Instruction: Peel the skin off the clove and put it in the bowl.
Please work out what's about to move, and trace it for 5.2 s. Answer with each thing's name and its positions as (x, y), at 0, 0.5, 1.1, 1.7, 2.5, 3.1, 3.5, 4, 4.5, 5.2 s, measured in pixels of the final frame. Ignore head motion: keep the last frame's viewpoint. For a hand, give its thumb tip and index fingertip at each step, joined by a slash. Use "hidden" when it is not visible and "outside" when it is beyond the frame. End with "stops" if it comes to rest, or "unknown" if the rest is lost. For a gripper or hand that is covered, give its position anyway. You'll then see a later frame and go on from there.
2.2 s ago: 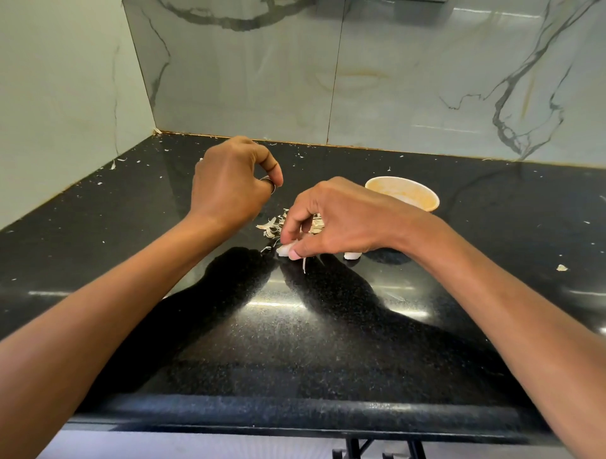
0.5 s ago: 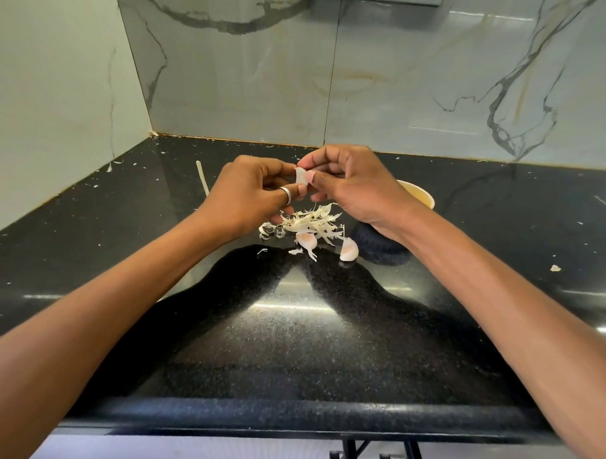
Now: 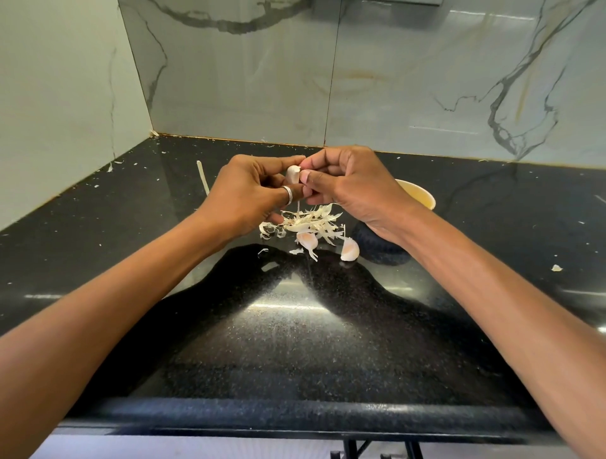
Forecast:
small garlic clove: (294, 174) (288, 177) (292, 175) (295, 180) (298, 175) (301, 176) (304, 175) (307, 172) stops
left hand: (302, 191)/(306, 161) (281, 193)/(298, 180) (293, 182)/(305, 178) (285, 194)/(297, 198) (299, 180)/(311, 177) (298, 180)/(311, 175) (301, 181)/(313, 170) (304, 179)/(315, 172) stops
right hand: (303, 181)/(300, 175) (291, 186)/(289, 166) (299, 176)/(291, 170) (303, 178)/(307, 189) (303, 176)/(301, 186) (315, 180)/(307, 197) (305, 174)/(311, 197) (306, 169)/(312, 191) (311, 172)/(305, 190) (312, 172)/(309, 198)

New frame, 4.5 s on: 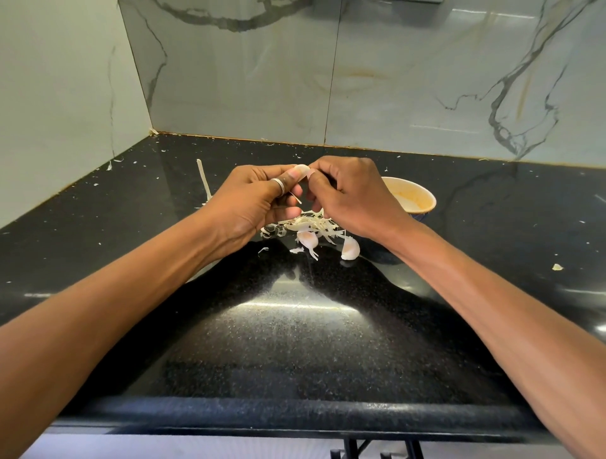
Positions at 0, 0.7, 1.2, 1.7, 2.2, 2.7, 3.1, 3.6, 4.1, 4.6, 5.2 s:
left hand: (302, 172)/(314, 174) (305, 173)/(318, 172) (307, 164)/(322, 165) (306, 166)/(324, 169) (303, 166)/(318, 162) (301, 163)/(309, 166) (298, 164)/(305, 167) (299, 172)/(303, 172) (301, 178)/(305, 176) (298, 172)/(301, 168) (304, 180)/(304, 179)
right hand: (311, 171)/(305, 189) (312, 171)/(310, 197) (309, 170)/(309, 194) (314, 174)/(307, 199) (309, 167)/(305, 191) (306, 165)/(303, 161) (309, 171)/(301, 160) (312, 171)/(305, 167) (319, 170)/(307, 171) (312, 174)/(301, 168) (315, 177)/(305, 173)

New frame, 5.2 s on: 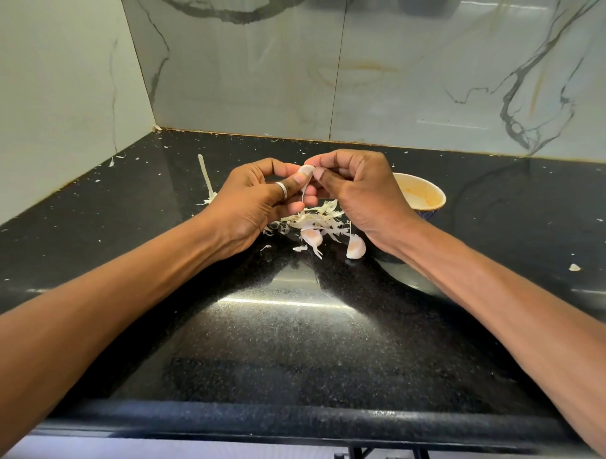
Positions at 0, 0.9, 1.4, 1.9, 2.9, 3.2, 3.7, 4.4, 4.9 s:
small garlic clove: (306, 171) (306, 172) (306, 172) (307, 172) (306, 165) (305, 164) (308, 166) (305, 167) (284, 151)
left hand: (307, 175)/(307, 175) (305, 176)/(309, 175) (306, 179)/(302, 177) (307, 177)/(306, 177) (304, 168)/(307, 166) (302, 166)/(305, 164) (305, 169)/(308, 167) (309, 173)/(308, 160) (287, 153)/(291, 149)

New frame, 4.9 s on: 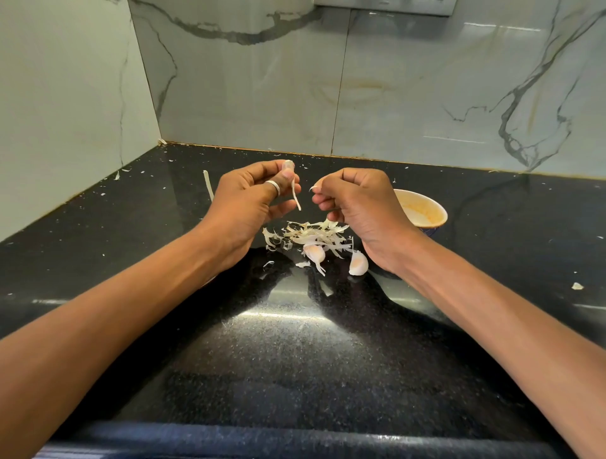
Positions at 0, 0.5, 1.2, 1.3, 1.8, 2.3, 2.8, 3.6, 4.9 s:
small garlic clove: (288, 167) (305, 178) (310, 190) (310, 192) (311, 198) (310, 193) (310, 195) (309, 203) (298, 182)
left hand: (291, 170)/(295, 166) (305, 186)/(310, 177) (308, 199)/(317, 186) (309, 202)/(316, 188) (309, 209)/(318, 198) (309, 202)/(318, 196) (310, 203)/(318, 197) (316, 211)/(330, 202) (303, 193)/(305, 180)
right hand: (322, 189)/(314, 196) (319, 181)/(312, 184) (320, 183)/(311, 187) (318, 184)/(308, 192) (317, 190)/(307, 198) (320, 186)/(310, 191) (320, 188)/(314, 192) (311, 198)/(314, 202) (329, 186)/(326, 188)

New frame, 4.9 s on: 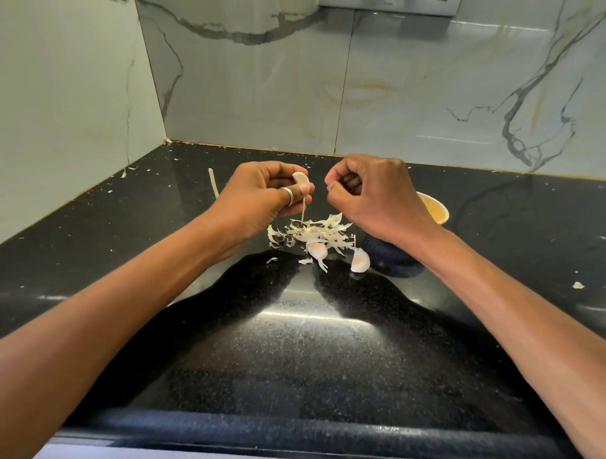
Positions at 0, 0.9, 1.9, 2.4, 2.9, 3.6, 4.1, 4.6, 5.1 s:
small garlic clove: (301, 180) (311, 194) (313, 180) (313, 192) (309, 194) (310, 188) (311, 187) (313, 180) (325, 170)
left hand: (306, 191)/(308, 178) (310, 206)/(319, 193) (310, 190)/(311, 186) (308, 190)/(310, 190) (305, 194)/(311, 195) (299, 183)/(306, 191) (294, 181)/(302, 189) (286, 177)/(296, 183) (276, 179)/(291, 182)
right hand: (332, 184)/(329, 186) (319, 188)/(313, 191) (314, 191)/(311, 178) (313, 202)/(307, 191) (312, 200)/(305, 193) (309, 196)/(304, 187) (312, 196)/(310, 185) (314, 188)/(313, 177) (328, 174)/(326, 161)

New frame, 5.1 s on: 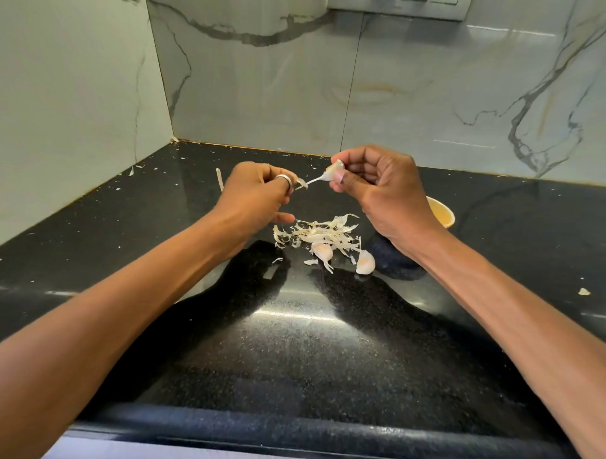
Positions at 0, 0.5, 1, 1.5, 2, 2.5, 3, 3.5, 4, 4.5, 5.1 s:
small garlic clove: (332, 171) (328, 178) (327, 180) (320, 186) (313, 192) (321, 193) (318, 190) (321, 188) (330, 179) (331, 175) (321, 179)
left hand: (283, 180)/(297, 183) (288, 178)/(309, 173) (318, 186)/(320, 192) (300, 196)/(311, 198) (301, 191)/(309, 198) (302, 186)/(314, 191) (301, 191)/(314, 192) (299, 187)/(315, 189) (297, 190)/(307, 196) (314, 197)/(315, 199) (317, 191)/(316, 199)
right hand: (335, 176)/(333, 162) (333, 182)/(328, 169) (331, 185)/(324, 174) (322, 197)/(321, 179) (315, 199)/(316, 192) (326, 191)/(318, 188) (317, 204)/(314, 191) (321, 204)/(316, 190) (331, 186)/(325, 177) (334, 180)/(325, 172) (324, 179)/(319, 173)

